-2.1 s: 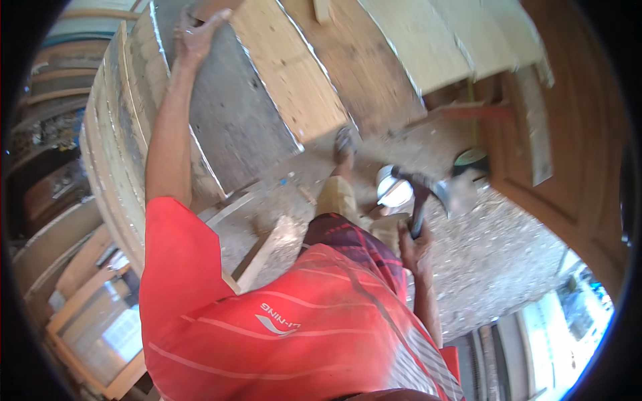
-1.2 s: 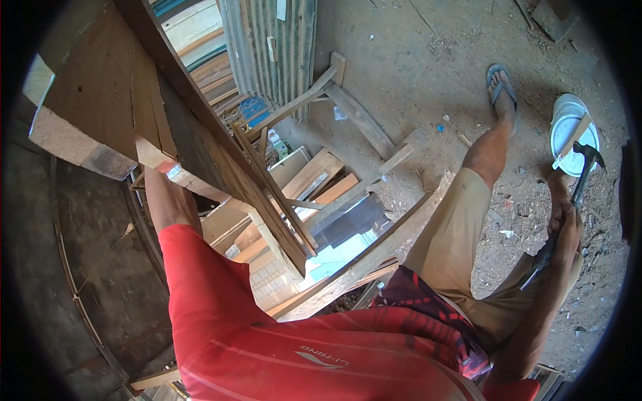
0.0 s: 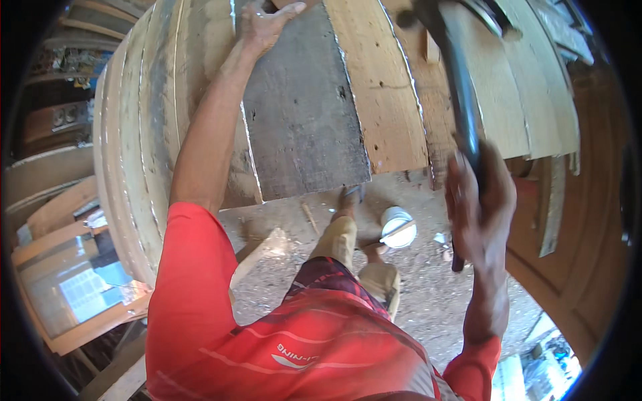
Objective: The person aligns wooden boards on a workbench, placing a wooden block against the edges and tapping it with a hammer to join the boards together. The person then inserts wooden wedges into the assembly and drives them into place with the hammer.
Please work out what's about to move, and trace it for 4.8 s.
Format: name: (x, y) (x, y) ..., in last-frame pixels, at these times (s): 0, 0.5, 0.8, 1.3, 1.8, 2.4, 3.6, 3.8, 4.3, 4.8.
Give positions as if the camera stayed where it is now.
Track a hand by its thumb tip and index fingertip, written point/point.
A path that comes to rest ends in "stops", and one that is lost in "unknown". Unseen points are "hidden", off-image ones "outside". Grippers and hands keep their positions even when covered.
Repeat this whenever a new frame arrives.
claw hammer with black grip: (465, 125) outside (385, 29) (399, 251) (389, 253) (387, 252) (497, 194) hidden outside (444, 20)
small wooden block: (286, 4) outside outside outside hidden hidden outside outside outside outside
left hand: (306, 4)/outside (309, 1)/outside (315, 4)/outside outside unknown
right hand: (457, 159)/(458, 146) outside/(372, 12) (374, 35)/(399, 54) (392, 258)/(396, 258) (384, 256)/(381, 253) (384, 255)/(388, 252) (476, 221)/(482, 214) (522, 89)/(506, 68) (380, 11)/(406, 35) (425, 46)/(437, 68)

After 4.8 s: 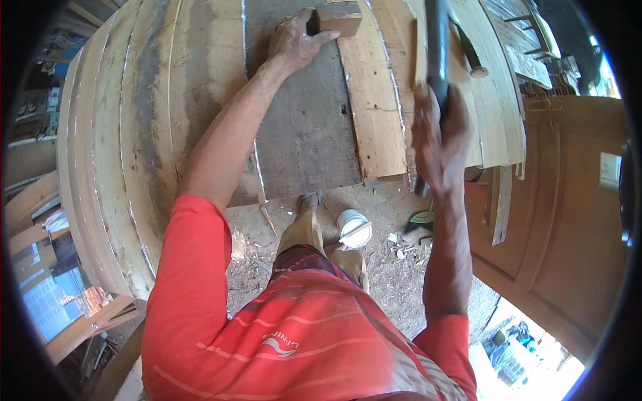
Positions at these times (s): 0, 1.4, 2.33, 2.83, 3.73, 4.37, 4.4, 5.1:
claw hammer with black grip: (437, 70) (279, 67) hidden outside outside (268, 60) (265, 82) (411, 157)
small wooden block: (337, 19) (233, 34) (234, 37) (235, 36) (230, 39) (240, 34) (237, 36) (309, 37)
left hand: (340, 35)/(311, 11) (239, 49)/(213, 44) (238, 48)/(216, 46) (240, 50)/(218, 49) (236, 53)/(212, 50) (241, 50)/(222, 48) (243, 50)/(223, 48) (310, 53)/(289, 47)
right hand: (423, 89)/(423, 102) (272, 83)/(292, 87) outside (234, 10)/(250, 18) (240, 10)/(265, 38) (263, 80)/(282, 82) (262, 92)/(283, 93) (397, 175)/(398, 186)

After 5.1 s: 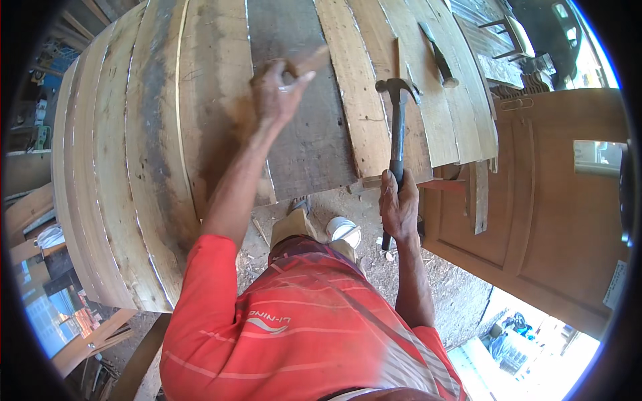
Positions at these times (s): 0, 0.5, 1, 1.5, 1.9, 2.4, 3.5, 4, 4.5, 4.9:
claw hammer with black grip: (397, 158) (487, 112) (407, 87) (394, 95) (412, 156) (354, 263) (335, 267) (329, 279) (373, 298) (350, 285)
small wooden block: (307, 59) (340, 56) (338, 56) (341, 56) (336, 58) (372, 241) (288, 272) (298, 289) (297, 318) (198, 278)
left hand: (309, 73)/(289, 68) (338, 72)/(319, 55) (338, 71)/(318, 57) (338, 70)/(318, 53) (340, 75)/(319, 59) (366, 248)/(355, 231) (285, 278)/(276, 273) (293, 298)/(285, 289) (290, 321)/(283, 308) (203, 287)/(189, 272)
right hand: (387, 174)/(387, 184) (441, 111)/(432, 102) (386, 111)/(391, 118) (385, 106)/(391, 116) (399, 177)/(398, 185) (349, 269)/(349, 272) (332, 267)/(327, 270) (324, 280)/(323, 286) (368, 294)/(367, 304) (345, 297)/(350, 296)

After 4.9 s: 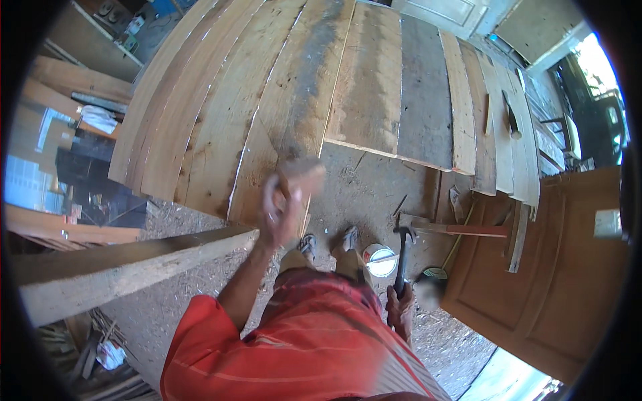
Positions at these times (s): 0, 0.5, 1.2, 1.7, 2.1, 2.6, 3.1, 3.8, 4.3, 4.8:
claw hammer with black grip: (400, 278) (422, 199) (383, 47) (377, 52) (375, 57) (389, 58) (409, 60) (418, 67) (421, 72) (426, 76)
small wooden block: (302, 178) (217, 99) (218, 105) stops
left hand: (296, 193)/(285, 177) (220, 105)/(202, 109) (353, 150)/(329, 102) (335, 140)/(336, 111) stops
right hand: (392, 288)/(395, 291) (417, 213)/(421, 211) (383, 57)/(390, 63) (377, 56)/(385, 62) (375, 59)/(383, 63) (391, 64)/(400, 67) (410, 65)/(417, 70) (420, 70)/(426, 75) (422, 74)/(430, 80) (425, 78)/(432, 83)

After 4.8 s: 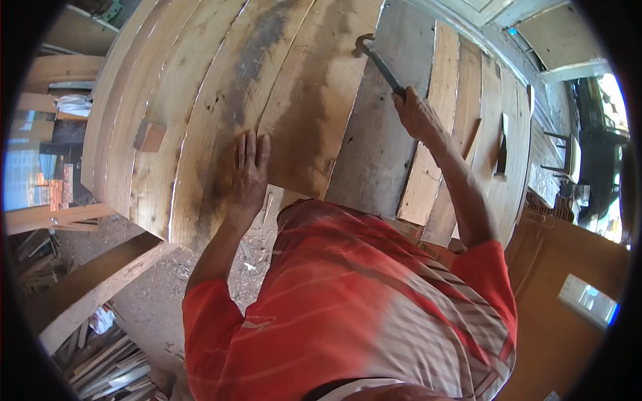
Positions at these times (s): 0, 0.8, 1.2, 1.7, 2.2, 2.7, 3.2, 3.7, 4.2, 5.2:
claw hammer with black grip: (397, 88) (374, 73) (342, 50) (341, 28) (343, 44) (337, 30) outside outside (296, 0) (288, 7)
left hand: (257, 164)/(265, 133) (256, 167)/(263, 137) (261, 166)/(265, 139) (261, 166)/(264, 139) (261, 166)/(264, 138) (263, 169)/(262, 138) (274, 57)/(246, 37) stops
right hand: (394, 92)/(405, 97) (376, 78)/(385, 87) (338, 54)/(351, 57) (340, 40)/(351, 46) (340, 47)/(352, 50) (337, 36)/(348, 39) outside (288, 3)/(301, 7) (289, 3)/(303, 5) (286, 15)/(299, 17)

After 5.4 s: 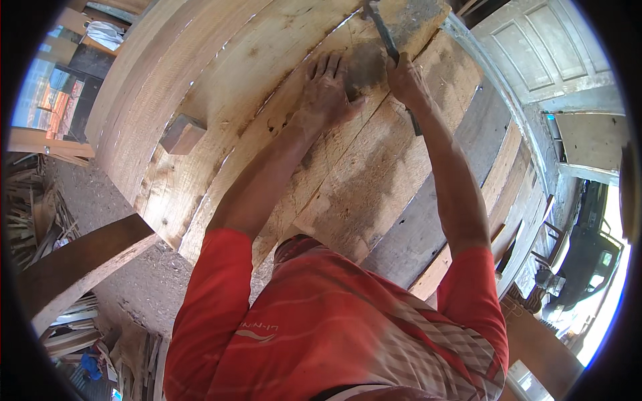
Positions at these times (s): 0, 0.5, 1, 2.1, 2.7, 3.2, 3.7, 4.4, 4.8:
claw hammer with black grip: (392, 51) (404, 56) (397, 57) (241, 47) (243, 59) (305, 57) (314, 48) (236, 55) (192, 43)
left hand: (361, 98)/(341, 57) (365, 98)/(348, 58) (183, 247)/(175, 242) (142, 201)/(153, 192) (143, 199)/(158, 199) (144, 199)/(158, 199) (137, 200)/(154, 195) (116, 168)/(127, 161) (118, 167)/(130, 167)
right hand: (388, 53)/(398, 57) (399, 73)/(398, 64) (391, 69)/(397, 75) (234, 67)/(251, 45) (238, 69)/(249, 42) (297, 67)/(310, 50) (305, 58)/(316, 45) (236, 69)/(244, 50) (188, 49)/(195, 29)

